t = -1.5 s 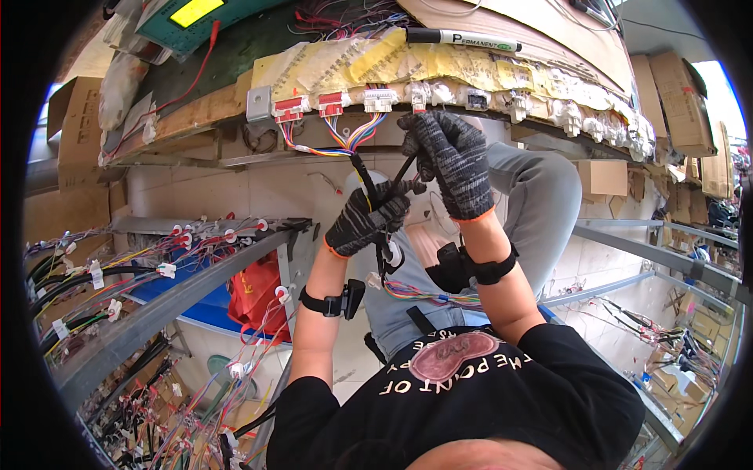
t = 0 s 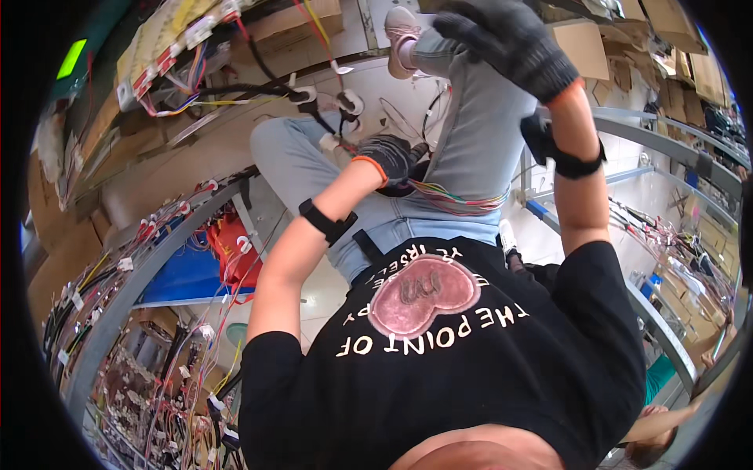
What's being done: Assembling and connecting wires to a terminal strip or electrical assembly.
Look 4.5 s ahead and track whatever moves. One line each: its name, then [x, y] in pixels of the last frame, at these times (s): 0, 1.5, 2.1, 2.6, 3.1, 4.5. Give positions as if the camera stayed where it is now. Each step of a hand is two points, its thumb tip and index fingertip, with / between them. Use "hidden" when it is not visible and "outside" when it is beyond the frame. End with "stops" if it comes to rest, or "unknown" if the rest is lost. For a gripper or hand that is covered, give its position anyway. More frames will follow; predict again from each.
multicolored wire harness with white connectors: [347, 143] [348, 122] [343, 76] [357, 77] [427, 109] [445, 59]
left hand: [411, 171]/[407, 156] [338, 109]/[344, 99] [388, 158]/[393, 152] [457, 188]/[474, 181] [485, 159]/[486, 138] [472, 121]/[462, 89]
right hand: [449, 44]/[419, 16] [397, 92]/[405, 77] [359, 18]/outside [373, 6]/outside [509, 174]/[479, 178] [541, 49]/[528, 28]

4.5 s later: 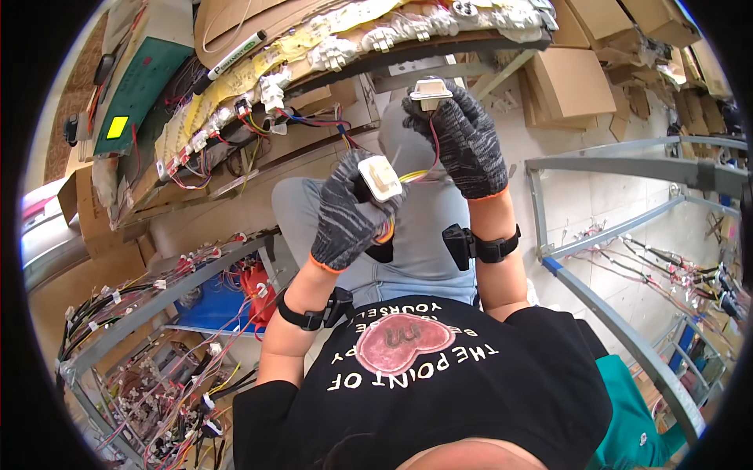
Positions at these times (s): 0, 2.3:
multicolored wire harness with white connectors: [351, 143] [357, 110]
left hand: [392, 190]/[379, 163] [326, 56]/[304, 21]
right hand: [440, 105]/[430, 87] [456, 139]/[428, 116]

